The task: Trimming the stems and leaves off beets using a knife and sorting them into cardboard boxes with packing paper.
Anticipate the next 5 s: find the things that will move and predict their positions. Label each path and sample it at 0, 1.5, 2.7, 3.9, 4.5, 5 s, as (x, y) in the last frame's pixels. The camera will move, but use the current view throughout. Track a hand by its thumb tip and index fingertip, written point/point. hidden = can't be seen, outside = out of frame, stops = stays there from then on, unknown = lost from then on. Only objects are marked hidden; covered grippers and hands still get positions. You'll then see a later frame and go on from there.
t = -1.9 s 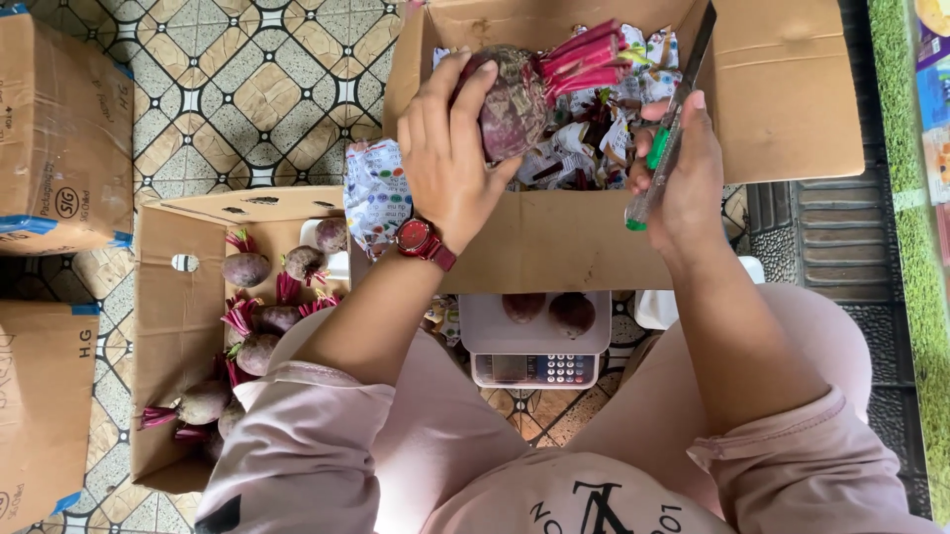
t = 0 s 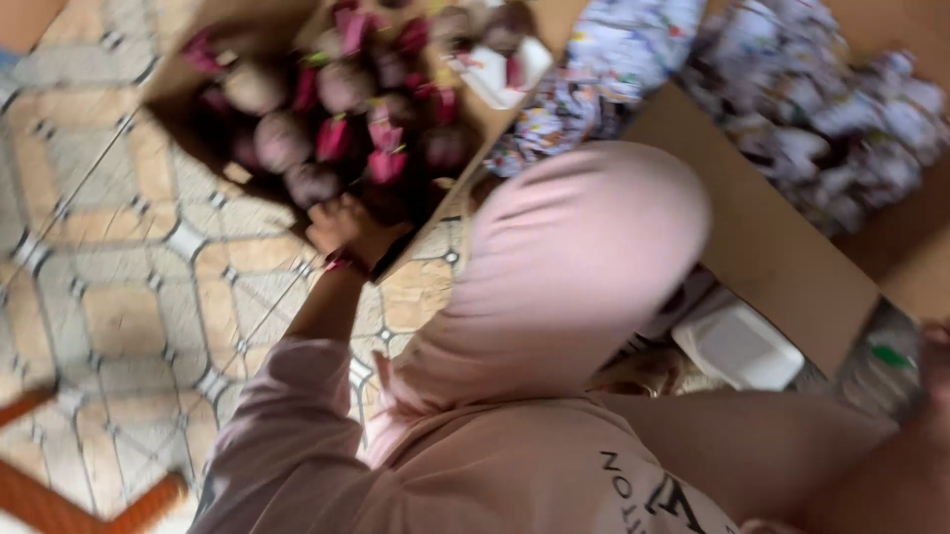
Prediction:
utility knife with clear and green handle: (908, 363) outside outside outside outside outside
left hand: (410, 226)/(345, 203) outside/(891, 117) outside outside outside outside
right hand: (949, 319)/(948, 319) outside outside outside outside outside

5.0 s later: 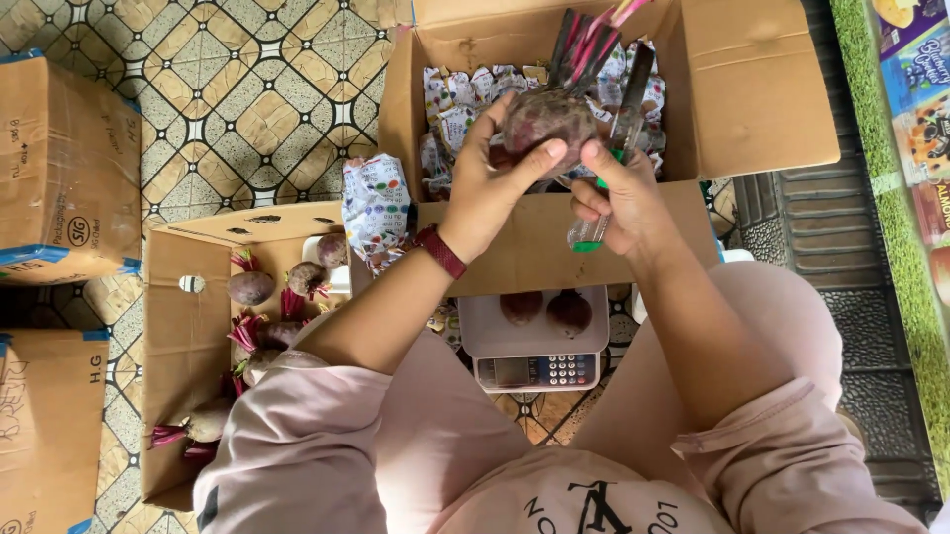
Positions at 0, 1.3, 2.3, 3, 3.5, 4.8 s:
utility knife with clear and green handle: (615, 151) (596, 157) (593, 149) (603, 157) (627, 153) (593, 156)
large beet with long pink and dark stems: (549, 129) (524, 147) (526, 131) (507, 119) (572, 111) (522, 135)
left hand: (556, 155)/(512, 96) (522, 149)/(525, 115) (559, 165)/(507, 98) (534, 129)/(484, 104) (547, 124)/(517, 81) (538, 167)/(521, 97)
right hand: (591, 149)/(586, 140) (598, 164)/(611, 177) (591, 153)/(606, 162) (609, 126)/(579, 149) (594, 154)/(596, 153) (596, 165)/(603, 177)

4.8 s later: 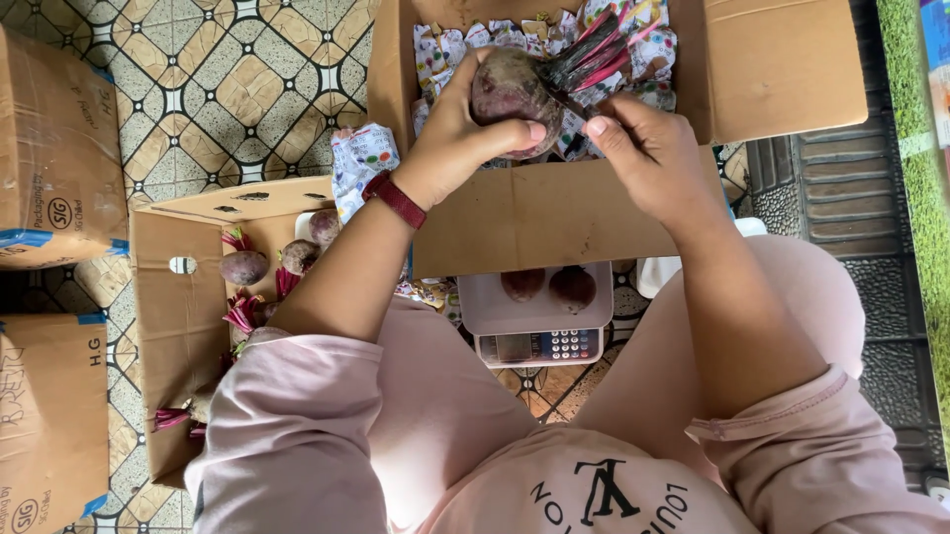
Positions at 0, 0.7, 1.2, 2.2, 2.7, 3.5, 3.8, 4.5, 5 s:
left hand: (532, 133)/(513, 54) (552, 127)/(493, 28) (545, 119)/(493, 24) (520, 103)/(508, 66) (513, 107)/(493, 58) (533, 118)/(499, 51) (516, 108)/(507, 62) (522, 115)/(503, 51) (536, 114)/(494, 63)
right hand: (596, 128)/(604, 141) (592, 114)/(590, 133) (594, 111)/(581, 139) (596, 114)/(589, 131) (590, 118)/(584, 136) (587, 117)/(585, 132) (588, 120)/(590, 131) (589, 117)/(591, 124) (587, 116)/(604, 117)

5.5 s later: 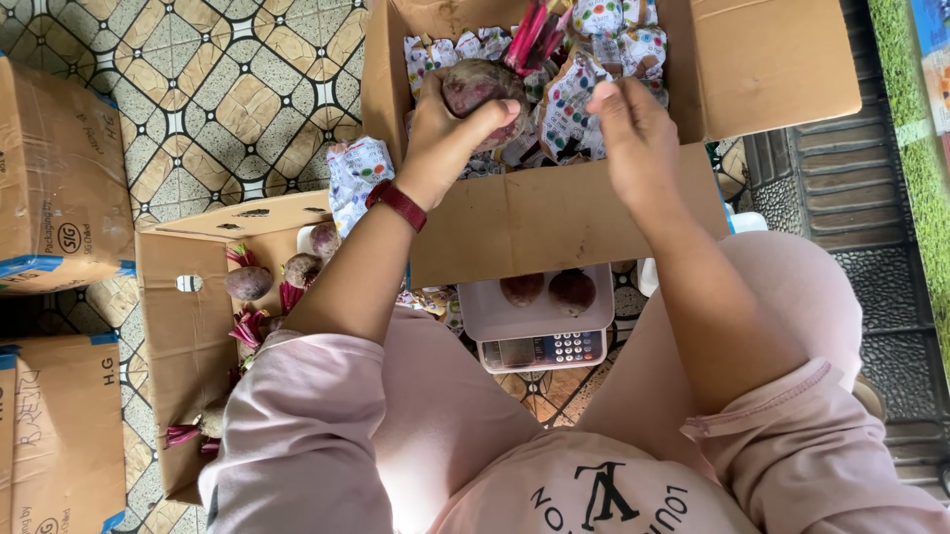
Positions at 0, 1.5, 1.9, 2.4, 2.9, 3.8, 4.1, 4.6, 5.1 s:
utility knife with clear and green handle: (606, 89) (575, 129) (578, 125) (576, 124) (573, 125) (566, 128) (575, 131) (572, 132) (563, 137)
large beet with long pink and dark stems: (484, 98) (497, 109) (502, 109) (504, 107) (502, 109) (503, 106) (501, 111) (499, 111) (495, 126)
left hand: (506, 107)/(472, 78) (526, 147)/(482, 71) (530, 147)/(491, 66) (532, 146)/(492, 66) (529, 149)/(491, 64) (528, 141)/(483, 57) (525, 147)/(485, 67) (526, 145)/(481, 71) (504, 156)/(495, 89)
right hand: (607, 90)/(592, 113) (575, 135)/(581, 126) (581, 131)/(589, 135) (574, 130)/(580, 136) (572, 133)/(578, 132) (567, 130)/(577, 140) (566, 134)/(583, 127) (564, 129)/(585, 121) (563, 137)/(577, 132)

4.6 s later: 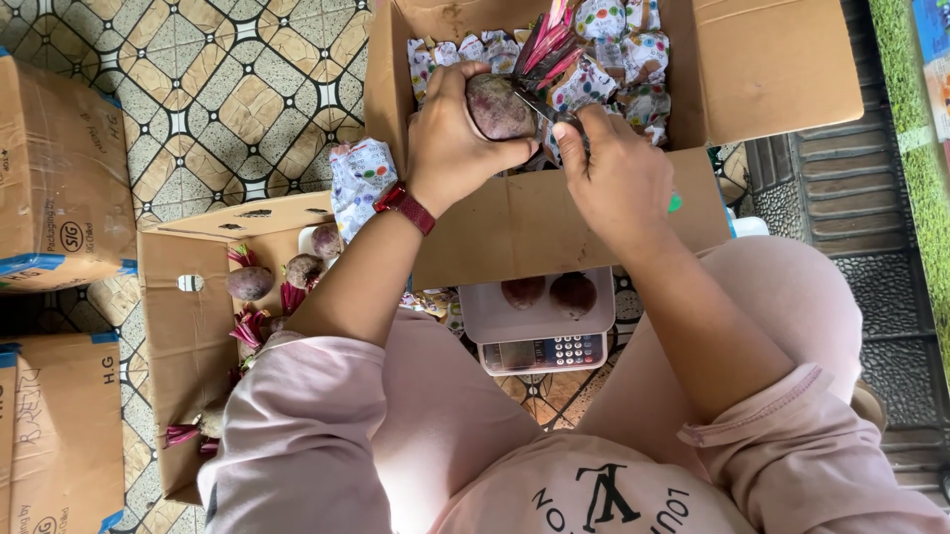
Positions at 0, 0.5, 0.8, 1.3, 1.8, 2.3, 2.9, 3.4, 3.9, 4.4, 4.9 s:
utility knife with clear and green handle: (573, 131) (565, 136) (571, 133) (565, 133) (614, 120) (611, 138) (596, 125) (575, 124) stops
large beet with long pink and dark stems: (500, 110) (496, 125) (503, 116) (504, 115) (484, 107) (541, 119) (500, 111) (499, 110) (499, 113) (501, 122) (502, 107)
left hand: (527, 144)/(483, 70) (505, 154)/(496, 88) (524, 157)/(491, 78) (527, 153)/(491, 76) (512, 136)/(462, 81) (530, 110)/(491, 80) (532, 142)/(484, 95) (522, 150)/(482, 77) (513, 157)/(487, 74) (505, 162)/(494, 87) (528, 151)/(469, 62)
right hand: (565, 128)/(586, 120) (564, 136)/(578, 131) (567, 135)/(583, 131) (567, 133)/(578, 141) (630, 84)/(599, 115) (585, 117)/(575, 127) (598, 104)/(582, 112) (575, 129)/(578, 123) (573, 131)/(572, 124) stops

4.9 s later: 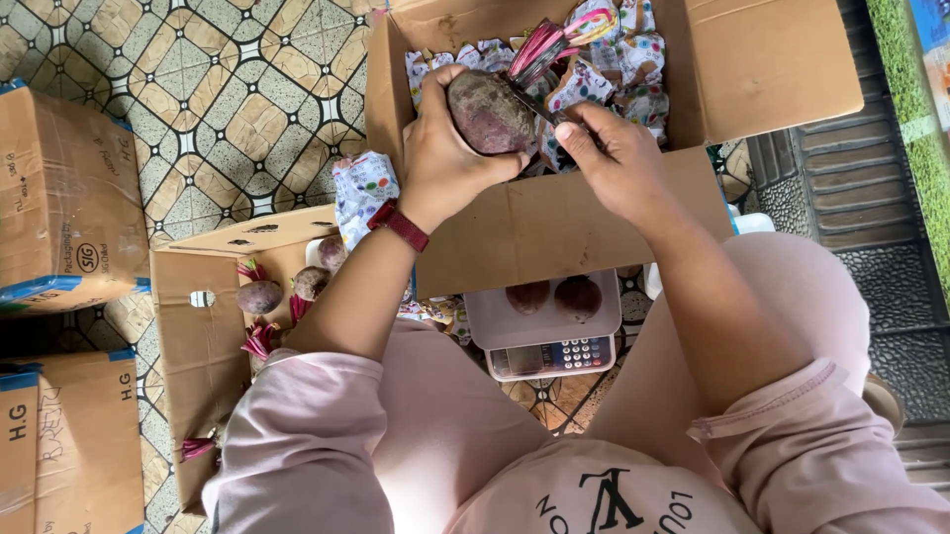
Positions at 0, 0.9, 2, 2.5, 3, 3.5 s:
left hand: (522, 157)/(460, 72) (507, 168)/(464, 81) (518, 156)/(459, 84) (488, 163)/(484, 94) (498, 167)/(486, 91) (512, 171)/(470, 81)

